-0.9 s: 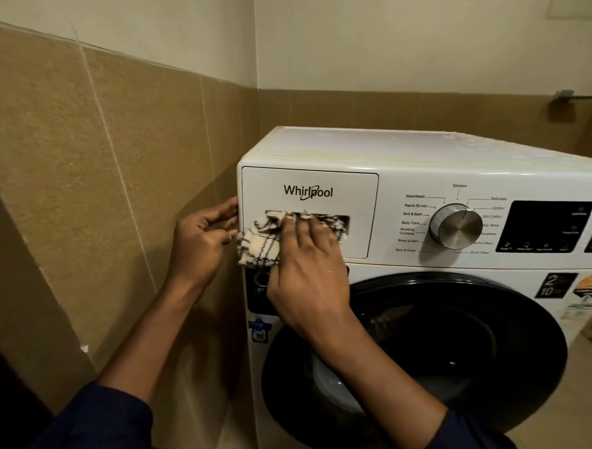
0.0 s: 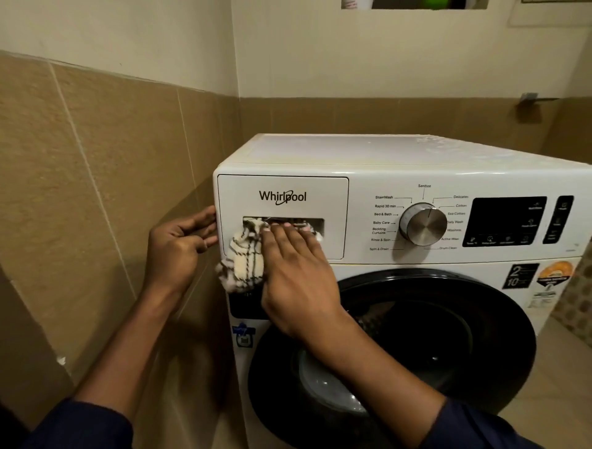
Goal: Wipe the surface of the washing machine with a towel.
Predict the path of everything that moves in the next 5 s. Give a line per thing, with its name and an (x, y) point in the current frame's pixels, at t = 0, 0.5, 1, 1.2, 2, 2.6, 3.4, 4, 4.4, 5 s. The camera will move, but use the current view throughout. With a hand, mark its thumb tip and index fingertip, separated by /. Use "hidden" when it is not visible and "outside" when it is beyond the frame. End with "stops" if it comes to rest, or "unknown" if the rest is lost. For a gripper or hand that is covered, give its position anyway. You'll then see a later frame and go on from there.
white checkered towel: (255, 252) (241, 245) (243, 248) (243, 252) (247, 264) (305, 250) hidden hidden hidden hidden
left hand: (201, 252)/(211, 208) (201, 253)/(214, 207) (201, 253)/(213, 206) (201, 252)/(212, 206) (203, 248)/(207, 207) (207, 251)/(214, 225) outside unknown
right hand: (272, 268)/(269, 220) (243, 257)/(252, 212) (252, 259)/(260, 214) (260, 290)/(258, 225) (266, 293)/(247, 238) (317, 235)/(295, 241) unknown

